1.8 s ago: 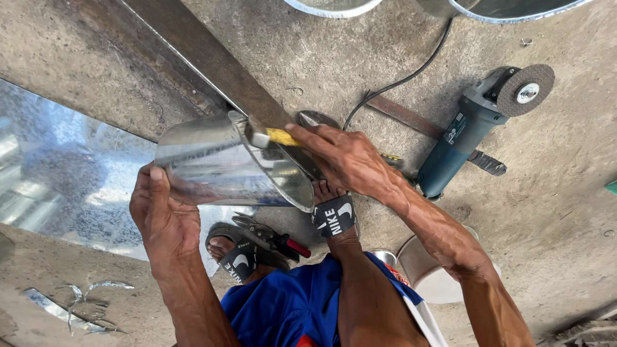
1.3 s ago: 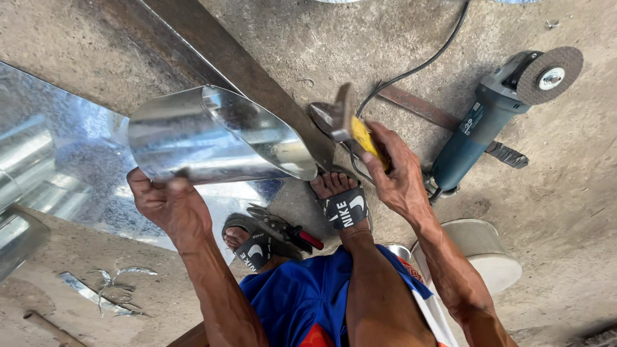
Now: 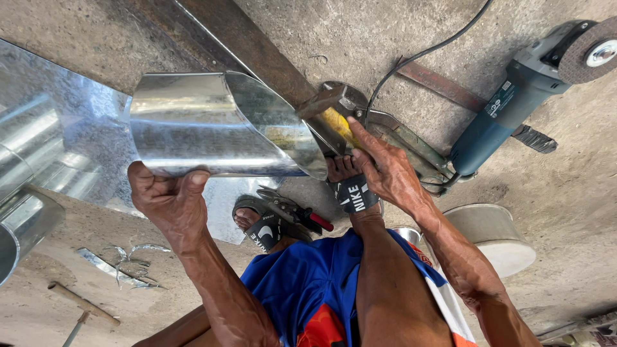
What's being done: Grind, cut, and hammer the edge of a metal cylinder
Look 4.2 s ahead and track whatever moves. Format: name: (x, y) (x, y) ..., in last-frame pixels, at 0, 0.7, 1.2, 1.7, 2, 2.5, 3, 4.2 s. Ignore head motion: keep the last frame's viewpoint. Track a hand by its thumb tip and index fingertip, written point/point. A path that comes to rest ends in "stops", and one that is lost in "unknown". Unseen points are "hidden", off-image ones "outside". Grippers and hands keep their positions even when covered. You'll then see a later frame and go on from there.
yellow-handled hammer: (339, 125) (366, 133) (340, 124) (345, 115) (350, 131) (341, 111) (357, 122) (370, 150)
right hand: (357, 157)/(350, 126) (377, 163)/(378, 129) (360, 156)/(352, 127) (366, 149)/(358, 121) (367, 162)/(370, 134) (361, 151)/(356, 123) (373, 157)/(372, 127) (370, 170)/(373, 147)

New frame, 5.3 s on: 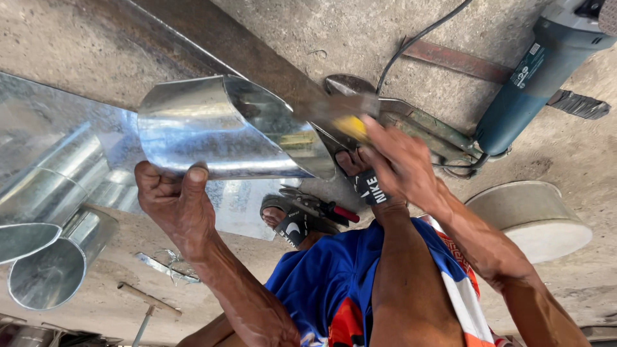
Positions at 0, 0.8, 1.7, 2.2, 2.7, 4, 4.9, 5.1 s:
yellow-handled hammer: (353, 126) (335, 102) (339, 122) (349, 92) (347, 131) (351, 113) (332, 93) (320, 98)
left hand: (202, 175)/(175, 178) (201, 172)/(174, 176) (195, 169)/(167, 172) (192, 165)/(166, 169) (189, 163)/(166, 167) (177, 154)/(161, 158) (174, 148)/(160, 155) (176, 147)/(161, 155)
right hand: (370, 154)/(366, 130) (363, 136)/(353, 114) (365, 151)/(360, 131) (371, 130)/(361, 103) (365, 149)/(357, 126) (369, 139)/(357, 112) (362, 130)/(348, 104) (353, 134)/(337, 107)

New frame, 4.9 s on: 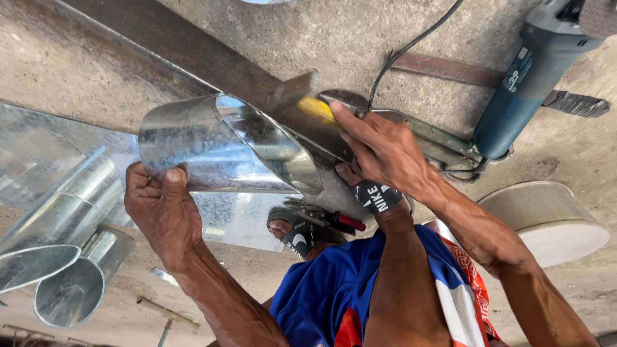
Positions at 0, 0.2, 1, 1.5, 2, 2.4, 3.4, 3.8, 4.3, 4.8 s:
yellow-handled hammer: (319, 110) (307, 115) (322, 124) (314, 105) (322, 133) (303, 107) (303, 105) (311, 97) (304, 117) (298, 108)
left hand: (174, 172)/(162, 178) (176, 170)/(163, 178) (169, 174)/(163, 178) (173, 178)/(162, 183) (173, 177)/(163, 180) (169, 171)/(164, 172) (160, 171)/(158, 173) (159, 167)/(157, 174) (150, 162)/(154, 170) (155, 154)/(155, 168)
right hand: (351, 143)/(334, 119) (343, 147)/(324, 123) (353, 150)/(337, 124) (348, 135)/(328, 110) (349, 154)/(335, 136) (340, 138)/(316, 115) (339, 133)/(319, 110) (347, 133)/(325, 110) (343, 146)/(324, 126) (335, 134)/(322, 113)

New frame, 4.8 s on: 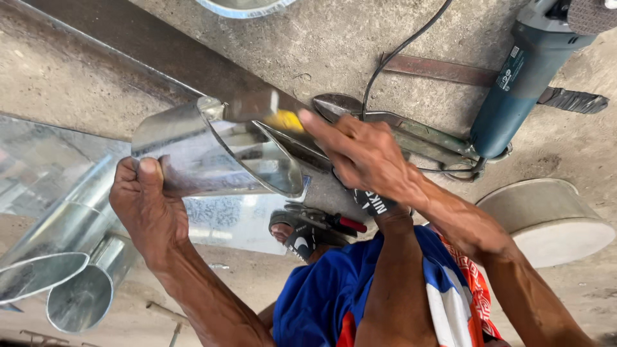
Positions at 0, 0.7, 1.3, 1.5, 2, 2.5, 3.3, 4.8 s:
short angle-cut sheet metal cylinder: (214, 152) (217, 157) (215, 156) (215, 159) (215, 157) (219, 156) (223, 159) (226, 165)
yellow-handled hammer: (287, 120) (305, 127) (294, 117) (285, 106) (285, 109) (306, 114) (280, 117) (316, 137)
left hand: (148, 169)/(150, 181) (149, 174)/(154, 179) (146, 166)/(152, 174) (143, 165)/(151, 170) (142, 168)/(152, 173) (156, 190)/(155, 194) (156, 190)/(157, 186) (194, 212)/(172, 211)
right hand: (324, 144)/(310, 125) (334, 149)/(314, 125) (325, 139)/(312, 116) (319, 136)/(306, 105) (318, 134)/(302, 109) (340, 150)/(324, 123) (325, 144)/(308, 122) (349, 164)/(330, 143)

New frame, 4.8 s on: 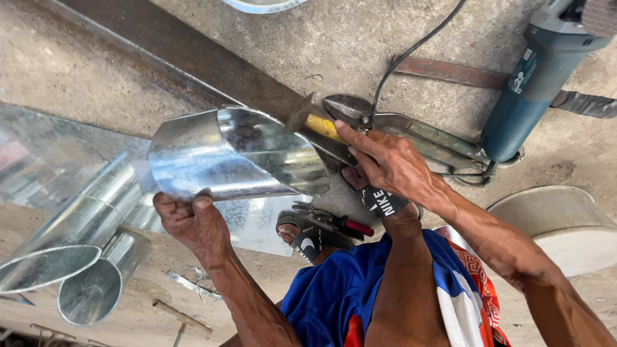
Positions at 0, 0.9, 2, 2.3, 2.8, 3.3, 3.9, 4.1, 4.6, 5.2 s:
short angle-cut sheet metal cylinder: (235, 155) (227, 157) (232, 160) (231, 159) (241, 160) (217, 177) (222, 181) (224, 180) (227, 177) (219, 167)
yellow-handled hammer: (326, 127) (352, 112) (379, 108) (377, 104) (340, 135) (362, 115) (344, 140) (379, 116) (338, 133) (322, 125)
left hand: (203, 199)/(181, 198) (208, 206)/(172, 199) (212, 210)/(180, 201) (214, 212)/(180, 204) (231, 211)/(194, 204) (214, 208)/(194, 211) (222, 217)/(202, 233) (225, 218)/(204, 229) (227, 209)/(205, 221) (200, 196)/(178, 217)
right hand: (358, 156)/(339, 133) (371, 147)/(361, 116) (370, 159)/(361, 133) (384, 152)/(378, 122) (366, 164)/(351, 135) (382, 153)/(381, 120) (376, 161)/(370, 130) (384, 158)/(381, 131) (364, 160)/(354, 131) (353, 153)/(338, 126)

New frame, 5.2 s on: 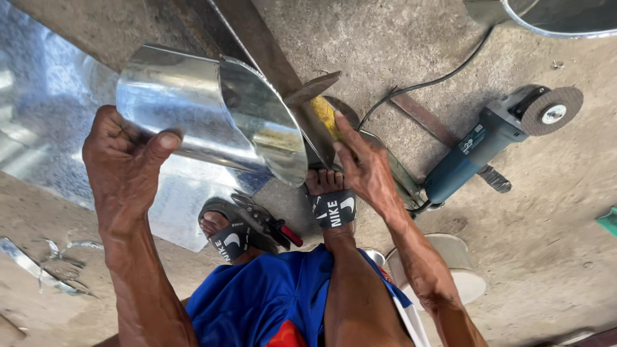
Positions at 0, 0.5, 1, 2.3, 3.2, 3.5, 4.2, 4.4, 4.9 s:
short angle-cut sheet metal cylinder: (210, 113) (213, 100) (215, 100) (252, 130) (245, 128) (239, 129) (265, 149) (260, 146) (252, 144)
yellow-handled hammer: (327, 116) (359, 117) (332, 104) (343, 115) (342, 102) (339, 105) (324, 137) (317, 139) (335, 141)
left hand: (177, 136)/(129, 152) (169, 109)/(129, 122) (165, 104)/(128, 105) (193, 120)/(172, 106) (177, 100)/(167, 98) (169, 100)/(163, 97) (197, 183)/(191, 142) (226, 183)/(199, 152) (228, 176)/(202, 143)
right hand: (344, 153)/(344, 123) (352, 151)/(363, 120) (343, 142)/(346, 111) (352, 157)/(351, 130) (354, 144)/(355, 114) (350, 145)/(347, 118) (312, 168)/(320, 126) (309, 171)/(314, 133) (337, 165)/(337, 131)

